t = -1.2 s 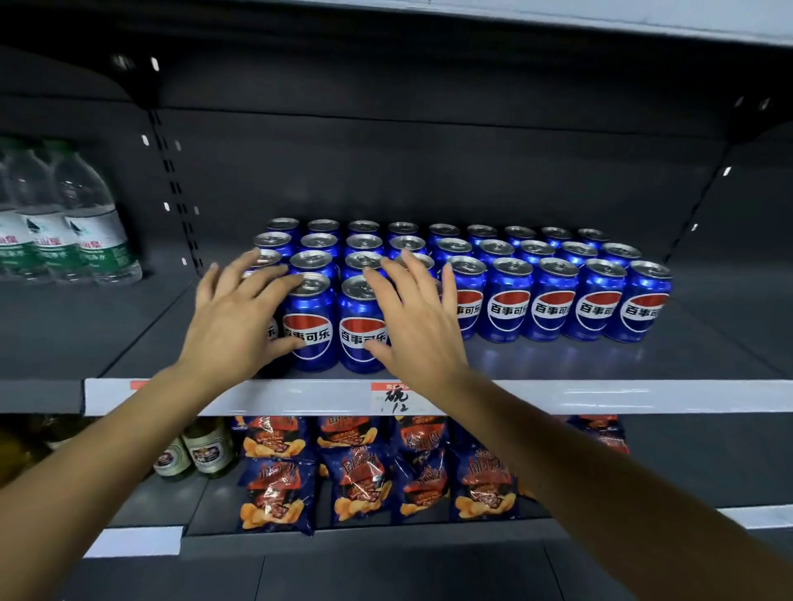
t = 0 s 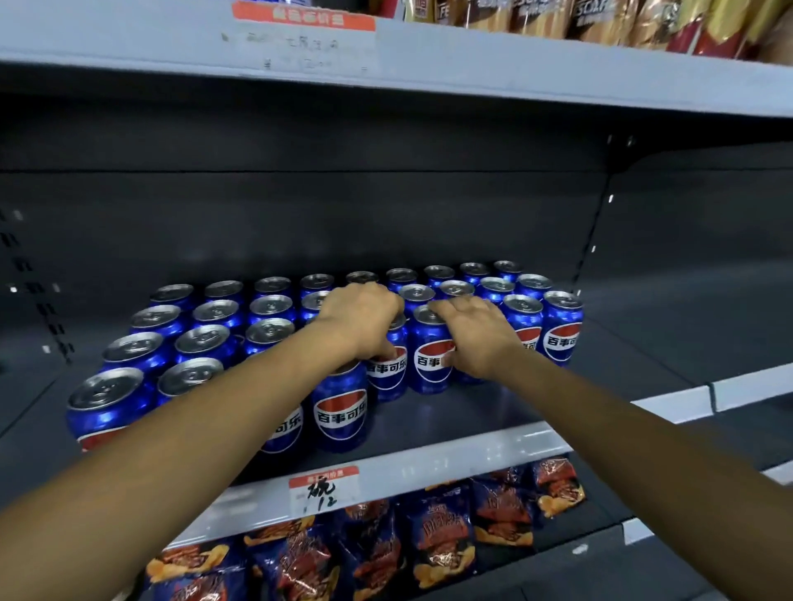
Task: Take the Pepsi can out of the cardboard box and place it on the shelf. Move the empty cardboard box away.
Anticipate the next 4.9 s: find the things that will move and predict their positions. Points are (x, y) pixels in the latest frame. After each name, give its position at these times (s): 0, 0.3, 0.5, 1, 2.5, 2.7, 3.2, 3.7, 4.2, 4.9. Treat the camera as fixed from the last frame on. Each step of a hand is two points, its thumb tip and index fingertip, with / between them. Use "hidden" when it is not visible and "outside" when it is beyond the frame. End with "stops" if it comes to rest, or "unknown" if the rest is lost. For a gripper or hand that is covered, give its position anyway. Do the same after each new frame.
left hand: (398, 345)/(398, 307) (416, 353)/(417, 294) (443, 340)/(444, 297) (458, 341)/(451, 304) (521, 329)/(523, 292) (540, 333)/(547, 292) (630, 391)/(632, 358) (675, 506)/(682, 491) outside/(636, 580) outside
right hand: (446, 354)/(431, 299) (462, 354)/(442, 284) (491, 343)/(469, 295) (503, 344)/(476, 287) (597, 336)/(594, 292) (615, 357)/(607, 314) (698, 429)/(679, 419) (755, 561)/(732, 559) outside outside

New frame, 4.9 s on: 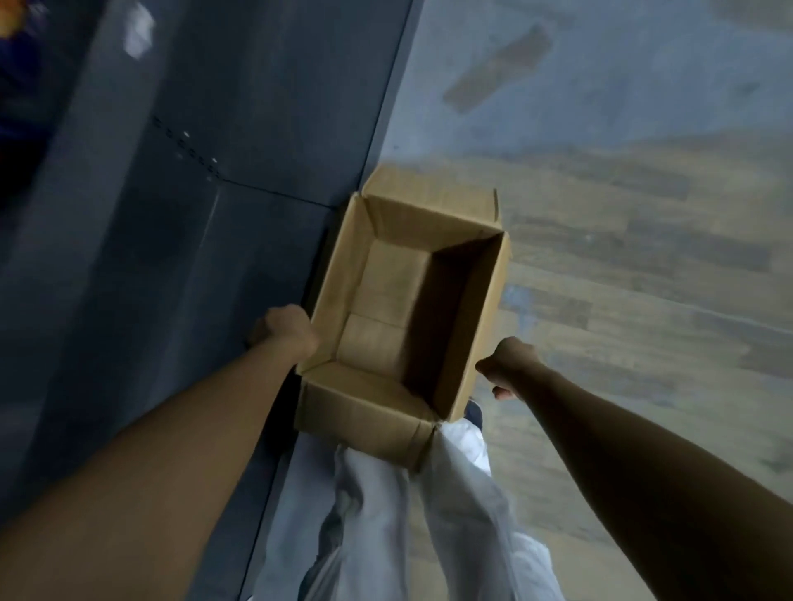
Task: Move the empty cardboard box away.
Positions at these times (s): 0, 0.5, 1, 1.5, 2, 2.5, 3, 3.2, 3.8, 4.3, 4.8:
open brown cardboard box: (399, 316) (402, 313) (415, 303) (657, 254) hidden hidden hidden hidden hidden hidden hidden
left hand: (313, 333)/(298, 346) (319, 346)/(304, 344) (312, 339)/(311, 344) (369, 258)/(362, 264) outside/(756, 118) outside unknown
right hand: (482, 362)/(494, 368) (454, 378)/(455, 384) (479, 375)/(478, 376) (642, 394)/(626, 391) outside unknown

